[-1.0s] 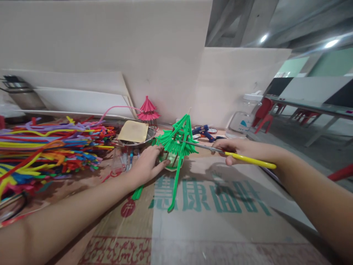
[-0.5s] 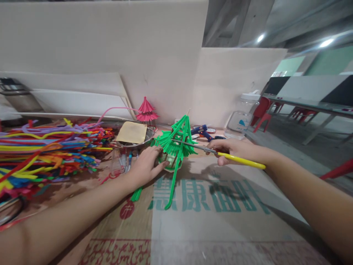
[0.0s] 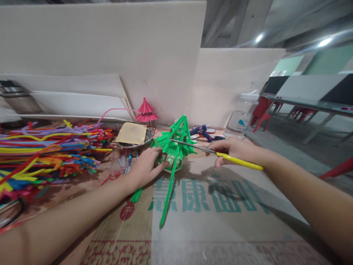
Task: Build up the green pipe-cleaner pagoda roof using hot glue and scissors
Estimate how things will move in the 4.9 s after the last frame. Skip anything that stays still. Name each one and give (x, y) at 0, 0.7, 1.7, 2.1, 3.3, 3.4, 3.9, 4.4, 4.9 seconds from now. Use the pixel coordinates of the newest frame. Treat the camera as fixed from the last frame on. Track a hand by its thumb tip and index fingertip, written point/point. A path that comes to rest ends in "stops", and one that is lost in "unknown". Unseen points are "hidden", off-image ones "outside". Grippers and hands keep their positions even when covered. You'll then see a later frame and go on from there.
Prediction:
single green pipe cleaner: (171, 184) (171, 184) (159, 210) (159, 199) stops
left hand: (167, 163)/(162, 159) (170, 167)/(160, 166) (164, 164)/(164, 165) (157, 118)/(156, 111) (182, 129)/(183, 129) (183, 130)/(183, 130) (185, 136)/(185, 129) (182, 137)/(184, 132) (183, 127)/(181, 109)

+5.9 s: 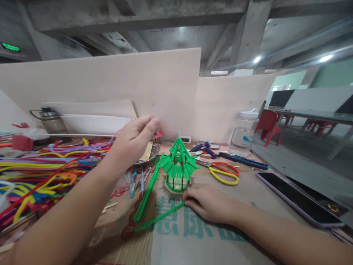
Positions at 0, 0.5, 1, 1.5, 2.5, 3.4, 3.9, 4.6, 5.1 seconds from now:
left hand: (160, 121)/(155, 137) (169, 135)/(168, 136) (164, 131)/(168, 132) (184, 156)/(185, 152) (152, 118)/(144, 125) (149, 120)/(147, 133) (176, 150)/(172, 150) (180, 157)/(179, 158) (176, 145)/(175, 146)

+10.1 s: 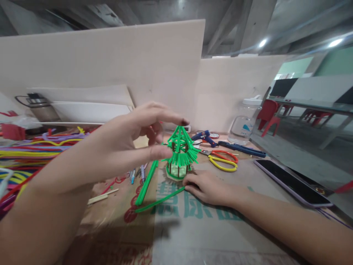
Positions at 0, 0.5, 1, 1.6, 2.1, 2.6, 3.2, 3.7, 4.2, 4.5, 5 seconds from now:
green pipe-cleaner pagoda: (180, 152) (180, 152) (180, 151) (178, 153) (178, 153) (178, 153) (178, 153) (176, 152) (171, 153) (174, 152) (174, 152)
left hand: (174, 144)/(177, 140) (173, 147)/(171, 137) (174, 141)/(173, 140) (131, 86)/(127, 109) (140, 102)/(137, 104) (141, 109)/(140, 94) (159, 118)/(159, 115) (175, 128)/(177, 123) (174, 127)/(172, 126) (161, 120)/(161, 127) (162, 162)/(158, 160)

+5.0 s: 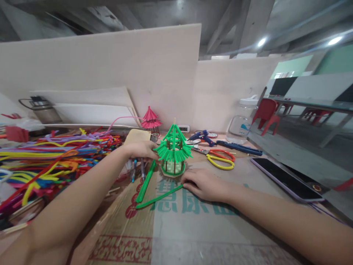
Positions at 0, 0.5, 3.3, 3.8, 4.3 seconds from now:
green pipe-cleaner pagoda: (174, 150) (184, 147) stops
left hand: (161, 161)/(157, 159) (179, 161)/(174, 162) unknown

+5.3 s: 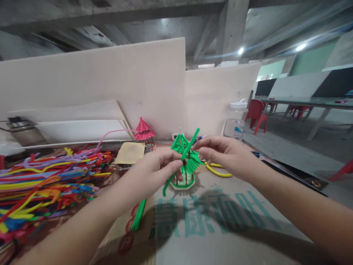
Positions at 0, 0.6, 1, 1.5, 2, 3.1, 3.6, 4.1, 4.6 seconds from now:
green pipe-cleaner pagoda: (183, 162) (183, 160) (181, 163) (179, 163) (179, 163) (179, 163) (178, 164) (174, 163) (169, 164)
single green pipe cleaner: (183, 158) (159, 142) (166, 143) (172, 150) (189, 174) hidden (169, 123) (167, 123) (163, 124)
blue hot glue gun: (200, 145) (200, 145) (200, 145) (200, 145) (200, 145) (200, 145) (199, 141) (216, 127) (203, 145)
left hand: (184, 162)/(184, 171) (164, 146)/(166, 146) (172, 148)/(171, 151) (171, 154)/(160, 168) (192, 174)/(186, 190) unknown
right hand: (198, 151)/(194, 153) (194, 167)/(192, 151) (195, 161)/(188, 151) (202, 146)/(200, 149) (187, 168)/(186, 172) (208, 150)/(206, 143) (197, 145)/(199, 144) (211, 131)/(211, 124) (202, 153)/(207, 152)

